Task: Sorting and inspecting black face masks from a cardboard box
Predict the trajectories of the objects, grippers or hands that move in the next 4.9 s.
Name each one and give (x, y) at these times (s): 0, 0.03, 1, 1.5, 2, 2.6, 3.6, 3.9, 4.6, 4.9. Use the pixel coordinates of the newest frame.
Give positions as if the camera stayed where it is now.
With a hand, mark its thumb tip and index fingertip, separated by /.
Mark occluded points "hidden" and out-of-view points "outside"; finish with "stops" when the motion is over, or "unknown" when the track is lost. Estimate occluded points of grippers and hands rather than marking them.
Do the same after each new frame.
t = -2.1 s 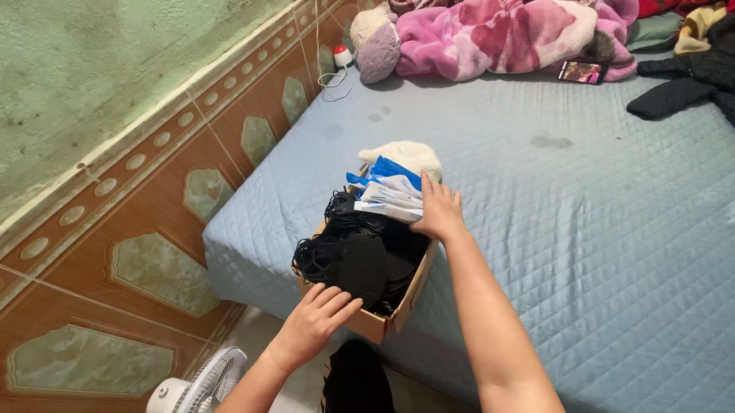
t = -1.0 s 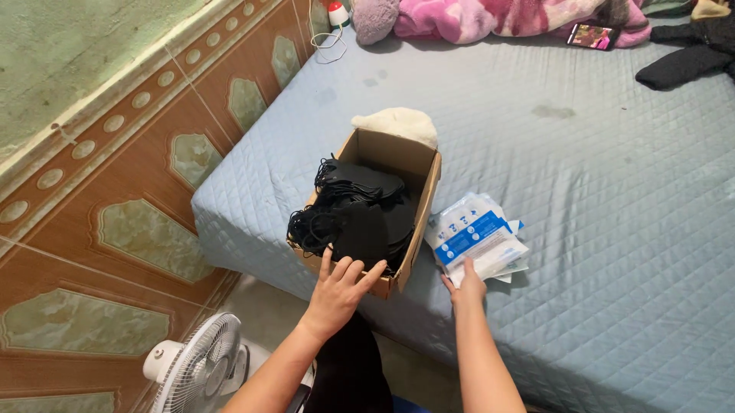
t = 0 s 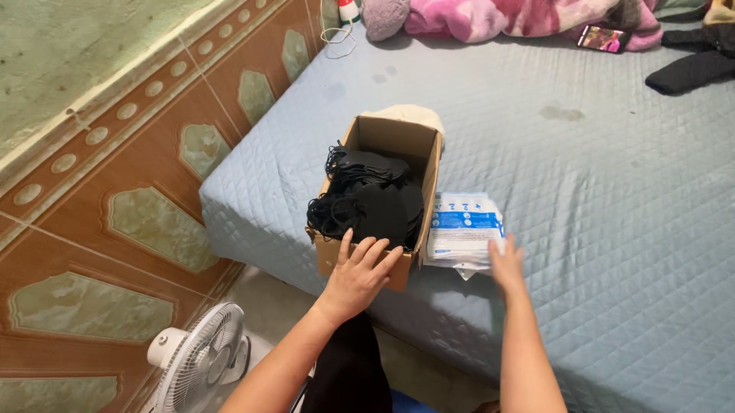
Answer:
stack of blue and white plastic bags: (465, 232) (463, 232) (457, 222) (457, 222) (457, 222) (457, 222) (457, 230) (456, 217) stops
stack of black face masks: (370, 213) (370, 213) (372, 205) (520, 370) (513, 405) (566, 388) (570, 350) (560, 337) (547, 340) (553, 314)
left hand: (389, 277)/(402, 247) (389, 275)/(400, 244) (365, 207)/(355, 188) (502, 366)/(509, 335) (505, 403)/(515, 374) (401, 263)/(406, 238) (492, 321)/(491, 283) (483, 298)/(478, 265) (535, 336)/(534, 315) (523, 309)/(520, 293)
right hand: (489, 240)/(509, 235) (479, 242)/(503, 236) (517, 275)/(548, 272) outside/(582, 333) (510, 402)/(511, 388) (577, 396)/(577, 383) (582, 347)/(568, 343) (579, 334)/(558, 330) (614, 354)/(551, 329) (576, 321)/(551, 310)

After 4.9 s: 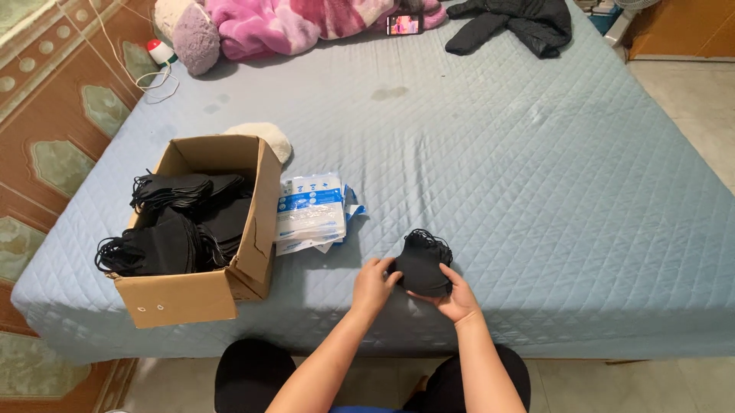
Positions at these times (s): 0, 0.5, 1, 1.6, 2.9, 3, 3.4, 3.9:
stack of black face masks: (424, 265) (426, 261) (447, 267) (436, 273) (441, 271) stops
black face mask: hidden (418, 262) (393, 266) (392, 267) hidden hidden hidden hidden
left hand: (398, 273)/(393, 259) (393, 261)/(394, 256) (370, 268)/(370, 259) (373, 267)/(372, 259) (424, 369)/(428, 359) outside unknown
right hand: (441, 263)/(422, 262) (438, 274)/(436, 259) (468, 270)/(454, 262) (451, 281)/(446, 270) (452, 283)/(449, 272) (452, 282)/(452, 276) (455, 278)/(451, 265) (457, 282)/(453, 268)

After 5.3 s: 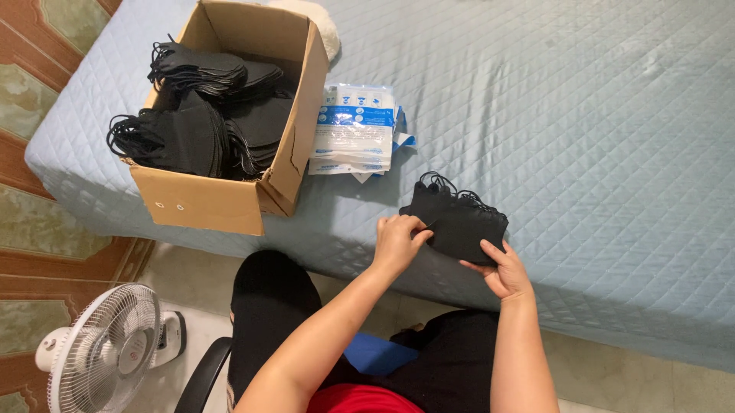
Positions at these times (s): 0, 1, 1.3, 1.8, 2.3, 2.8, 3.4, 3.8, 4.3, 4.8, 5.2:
stack of black face masks: (469, 231) (485, 221) (464, 221) (464, 228) (463, 228) (486, 224) (481, 228) (467, 228) (464, 231) (492, 228) (491, 229)
black face mask: (459, 229) (432, 208) (426, 202) (426, 202) (426, 202) hidden hidden hidden hidden hidden hidden
black face mask: hidden hidden hidden hidden (459, 227) (428, 202) (427, 210) (425, 203) (425, 203) hidden hidden
black face mask: hidden hidden hidden hidden hidden hidden hidden hidden (465, 227) (444, 197) (436, 208)
left hand: (432, 233)/(425, 230) (408, 215)/(406, 204) (420, 243)/(413, 194) (414, 235)/(408, 195) (433, 230)/(428, 217) (397, 205)/(396, 201) (399, 212)/(397, 209) (400, 207)/(401, 202) (427, 228)/(424, 219) (406, 201)/(404, 200) (403, 208)/(402, 206)
right hand: (482, 243)/(483, 231) (500, 231)/(500, 223) (477, 229)/(477, 220) (487, 232)/(480, 231) (478, 239)/(478, 228) (496, 235)/(495, 229) (496, 238)/(490, 234) (481, 240)/(482, 228) (476, 239)/(479, 230) (500, 237)/(500, 231) (501, 241)/(502, 234)

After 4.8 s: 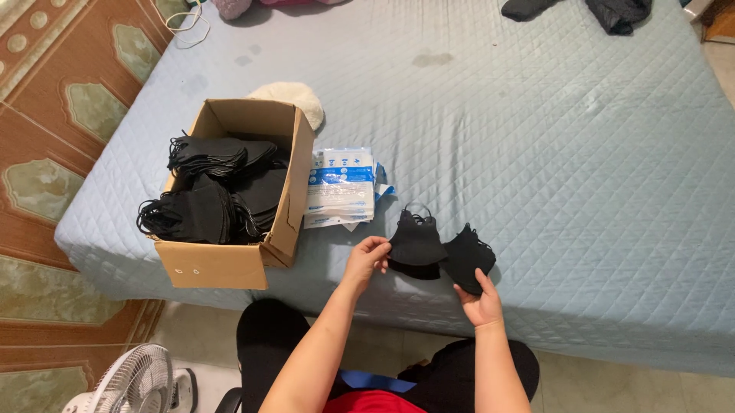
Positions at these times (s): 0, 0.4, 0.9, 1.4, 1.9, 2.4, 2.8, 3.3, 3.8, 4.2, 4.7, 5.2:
stack of black face masks: (469, 260) (469, 262) (451, 266) (448, 265) (445, 265) (466, 264) (460, 267) (450, 267) (447, 266) (443, 269) (455, 268) (463, 262)
black face mask: hidden hidden hidden (442, 264) (439, 265) (409, 246) (410, 252) (406, 247) (406, 247) (406, 247) hidden hidden
black face mask: hidden hidden hidden hidden hidden hidden hidden hidden hidden (438, 268) (423, 251) (408, 249)
left hand: (390, 245)/(389, 243) (389, 250)/(388, 249) (390, 250)/(390, 245) (411, 261)/(406, 252) (410, 265)/(409, 261) (387, 250)/(386, 247) (389, 253)/(388, 247) (389, 252)/(389, 248) (385, 248)/(385, 242) (413, 265)/(409, 253) (395, 246)/(395, 239) (384, 250)/(383, 247)
right hand: (477, 268)/(476, 263) (479, 271)/(478, 265) (468, 272)/(464, 265) (462, 272)/(462, 263) (460, 269)/(460, 264) (477, 270)/(477, 265) (472, 273)/(471, 266) (466, 270)/(463, 264) (461, 271)/(459, 263) (455, 271)/(456, 264) (461, 268)/(461, 263) (473, 267)/(474, 262)

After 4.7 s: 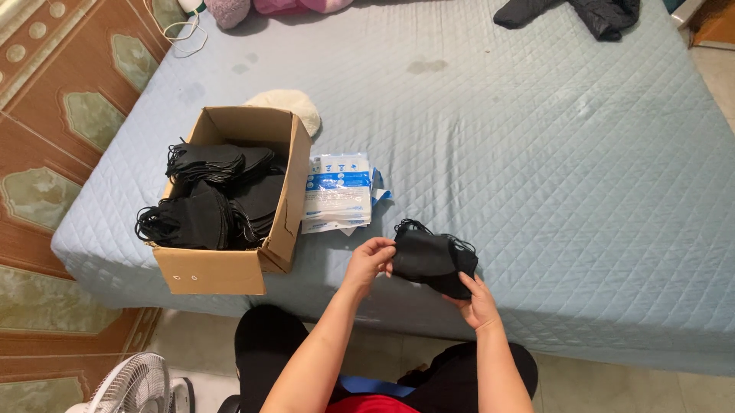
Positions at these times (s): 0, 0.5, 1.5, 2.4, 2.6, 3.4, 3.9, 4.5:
stack of black face masks: (454, 272) (462, 265) (437, 272) (440, 271) (439, 272) (466, 262) (445, 269) (445, 270)
black face mask: (423, 255) (407, 254) (406, 245) (406, 245) (406, 245) hidden hidden hidden
black face mask: hidden hidden hidden (436, 270) (434, 271) (408, 252) (404, 255) (407, 249)
left hand: (394, 250)/(394, 243) (383, 254)/(382, 251) (403, 282)/(396, 237) (415, 269)/(406, 254) (411, 270)/(407, 260) (385, 251)/(386, 246) (387, 257)/(387, 247) (400, 256)/(400, 250)
right hand: (460, 272)/(460, 267) (472, 271)/(473, 265) (447, 273)/(447, 267) (452, 273)/(453, 265) (450, 273)/(451, 264) (476, 267)/(476, 261) (459, 270)/(456, 264) (457, 271)/(457, 265)

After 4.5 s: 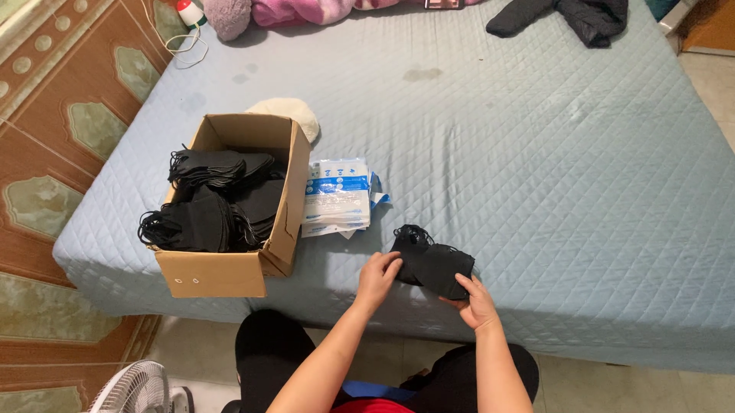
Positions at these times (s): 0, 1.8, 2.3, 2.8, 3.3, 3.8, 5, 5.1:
stack of black face masks: (444, 273) (453, 265) (450, 272) (459, 275) (436, 291) (458, 278) (436, 256) (439, 254)
black face mask: hidden hidden hidden hidden (432, 291) (418, 261) (404, 260) (403, 258)
left hand: (400, 260)/(399, 254) outside/(646, 404) unknown
right hand: (457, 274)/(456, 268) (465, 269)/(457, 261) (463, 271)/(459, 263) (475, 270)/(465, 270) (446, 294)/(445, 288) (463, 279)/(460, 276) (451, 255)/(446, 249) (453, 254)/(448, 248)

